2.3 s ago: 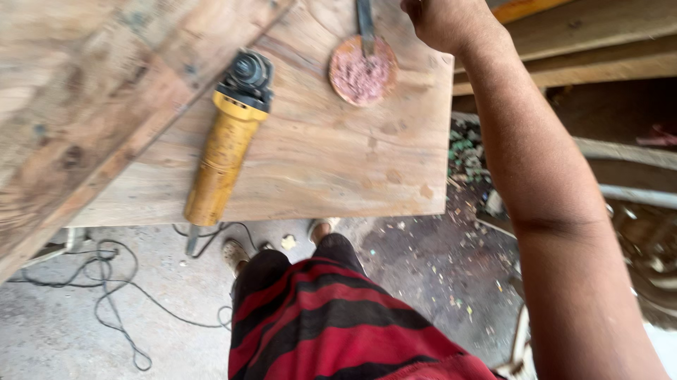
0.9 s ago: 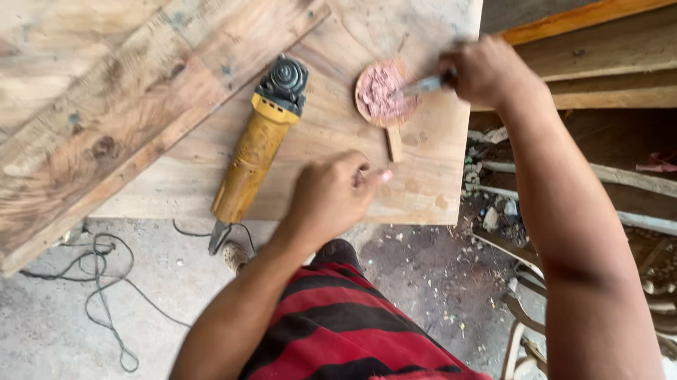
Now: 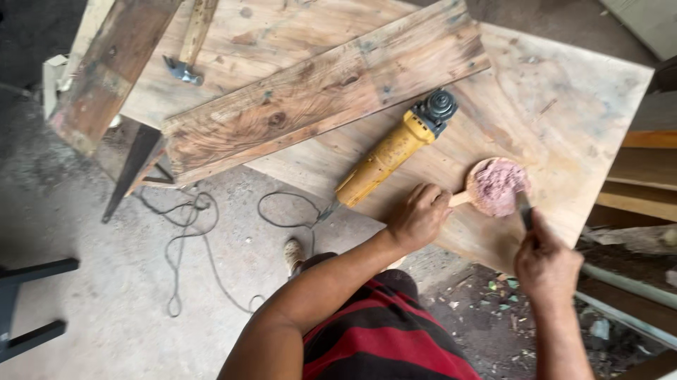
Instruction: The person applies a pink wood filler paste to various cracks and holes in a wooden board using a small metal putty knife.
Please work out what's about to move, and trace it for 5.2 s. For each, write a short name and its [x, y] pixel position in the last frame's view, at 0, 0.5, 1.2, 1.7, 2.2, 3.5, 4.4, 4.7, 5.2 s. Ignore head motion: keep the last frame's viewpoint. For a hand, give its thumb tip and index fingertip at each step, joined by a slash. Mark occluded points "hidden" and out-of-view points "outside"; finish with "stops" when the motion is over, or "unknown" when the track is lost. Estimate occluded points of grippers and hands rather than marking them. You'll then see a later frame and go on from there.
small metal putty knife: [526, 214] [499, 230] [497, 220] [497, 218] [505, 216] [498, 223] [451, 173] [380, 118] [340, 70]
round wooden paddle with pink filler: [496, 188] [497, 194] [495, 195] [497, 195] [496, 192] [497, 192] [529, 174] stops
light brown knotty plank: [312, 97] [312, 97] [312, 97] [312, 97] [312, 97] [312, 97] [337, 87] [348, 94] [323, 90]
left hand: [449, 211]/[447, 196] [452, 214]/[454, 195] [454, 214]/[447, 207] [455, 213]/[449, 207] [454, 211]/[449, 202] [452, 208]/[445, 202] [317, 128]/[313, 76] [306, 144]/[320, 80] [284, 140]/[280, 78]
right hand: [532, 232]/[533, 214] [509, 246]/[511, 226] [515, 248]/[499, 221] [522, 243]/[503, 215] [518, 235]/[509, 213] [520, 252]/[497, 222] [455, 197]/[457, 187] [377, 140]/[387, 128] [338, 87]/[342, 69]

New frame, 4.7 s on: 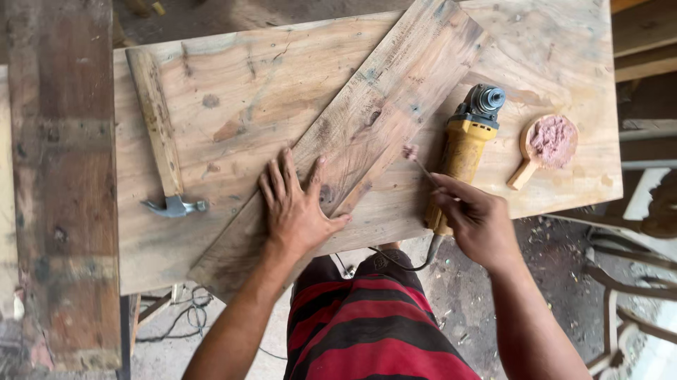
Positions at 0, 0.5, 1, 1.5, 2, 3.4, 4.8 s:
small metal putty knife: [427, 173] [344, 139] [354, 121] [337, 142] [357, 133] [334, 150] [352, 120]
light brown knotty plank: [344, 148] [314, 155] [315, 151] [315, 158] [318, 159] hidden [312, 155]
left hand: [349, 225]/[325, 158] [322, 234]/[278, 175] [321, 227]/[278, 173] stops
right hand: [441, 197]/[437, 178] [357, 159]/[349, 139] [371, 144]/[353, 122] [352, 158]/[336, 142] [359, 150]/[348, 132] [352, 163]/[333, 151] [377, 145]/[356, 126]

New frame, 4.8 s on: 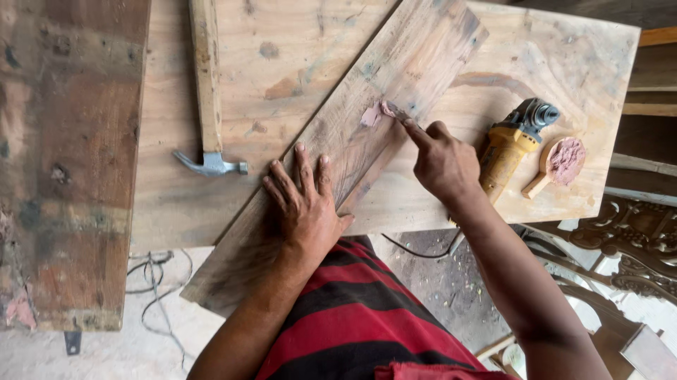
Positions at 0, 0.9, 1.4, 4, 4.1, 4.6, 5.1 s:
small metal putty knife: [403, 118] [391, 143] [394, 160] hidden hidden [428, 269] [387, 219]
light brown knotty plank: [344, 146] [345, 151] [340, 175] hidden [356, 135] [408, 141] [378, 128]
left hand: [350, 221]/[323, 158] [350, 226]/[322, 161] [345, 237]/[316, 178] [317, 274]/[313, 244] [315, 269]/[312, 239] [283, 279]/[271, 239] [308, 300]/[299, 249]
right hand: [424, 147]/[406, 125] [405, 162]/[389, 144] [415, 174]/[399, 152] unknown

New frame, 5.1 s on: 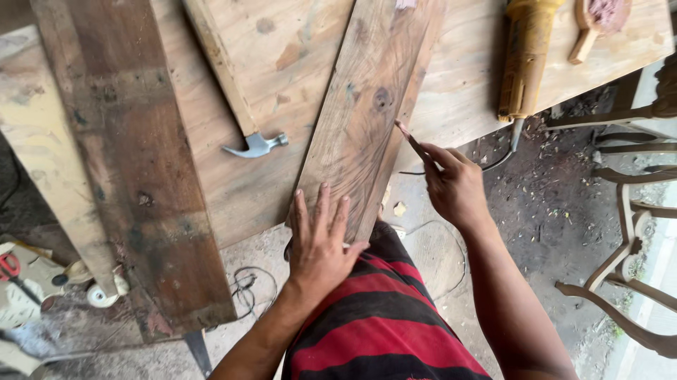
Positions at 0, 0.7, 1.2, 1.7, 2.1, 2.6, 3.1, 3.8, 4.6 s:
small metal putty knife: [417, 147] [413, 105] [414, 133] [408, 107] [403, 113] [402, 106] [398, 116] [415, 102] [468, 202]
light brown knotty plank: [383, 58] [392, 59] [391, 63] [395, 52] [391, 51] [391, 49] [388, 52] [404, 52] [457, 62]
left hand: [362, 243]/[340, 196] [375, 235]/[350, 186] [378, 234]/[354, 184] [376, 230]/[353, 183] [374, 230]/[350, 178] [373, 227]/[348, 177] [373, 228]/[348, 179] [380, 227]/[357, 176] [414, 233]/[389, 173]
right hand: [427, 164]/[423, 146] [438, 128]/[419, 112] [434, 131]/[418, 124] [427, 127]/[409, 116] [420, 123]/[403, 115] [417, 116]/[403, 108] [422, 124]/[401, 118] [433, 109]/[413, 99] [478, 216]/[473, 203]

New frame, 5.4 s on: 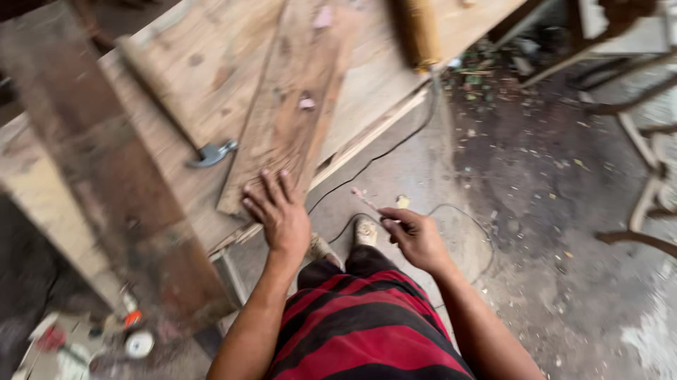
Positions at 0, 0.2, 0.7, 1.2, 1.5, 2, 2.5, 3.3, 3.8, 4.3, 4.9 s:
small metal putty knife: [374, 208] [366, 197] [325, 182] [331, 187] [329, 183] [323, 177] [331, 167] [307, 179] [245, 230] [288, 229] [407, 188]
light brown knotty plank: [305, 63] [300, 69] [286, 85] [282, 86] [281, 83] [275, 80] [277, 82] [295, 53] stops
dark brown weathered plank: [95, 153] [95, 153] [95, 153] [95, 153] [95, 153] [95, 153] [95, 153] [95, 153] [82, 150] [97, 168] [193, 168]
left hand: [293, 200]/[281, 172] [293, 214]/[280, 187] [293, 231]/[277, 205] [293, 227]/[272, 204] [288, 226]/[270, 203] [295, 229]/[265, 200] [308, 238]/[269, 201] [284, 251]/[249, 227] [160, 292]/[165, 275] [238, 298]/[238, 278] [362, 257]/[374, 260]
right hand: [385, 222]/[380, 212] [373, 209]/[368, 200] [331, 193]/[326, 173] [343, 200]/[333, 181] [343, 193]/[332, 182] [337, 194]/[325, 180] [361, 184]/[337, 169] [323, 195]/[315, 180] [261, 250]/[257, 235] [296, 249]/[295, 232] [408, 199]/[406, 182]

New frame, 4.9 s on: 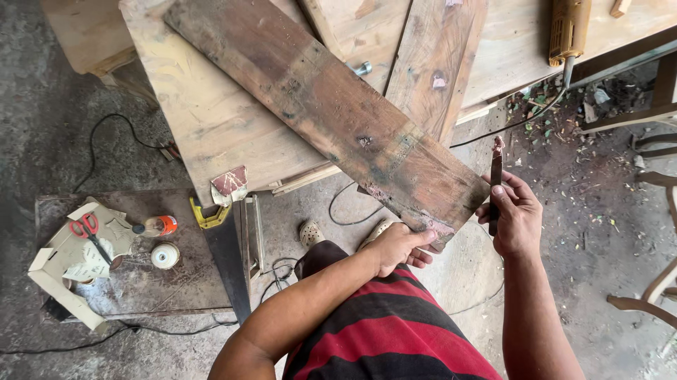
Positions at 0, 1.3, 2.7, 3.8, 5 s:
small metal putty knife: [496, 177] [407, 160] [350, 140] [337, 163] [343, 149]
dark brown weathered plank: [315, 100] [290, 100] [283, 96] [282, 123] [278, 97]
left hand: [430, 233]/[437, 241] [315, 137]/[300, 98] [313, 159]/[296, 107] [298, 184]/[288, 137] [310, 163]/[293, 111]
right hand: [496, 187]/[494, 174] [414, 176]/[413, 164] [380, 155]/[355, 145] [353, 189]/[341, 171] [359, 164]/[345, 152]

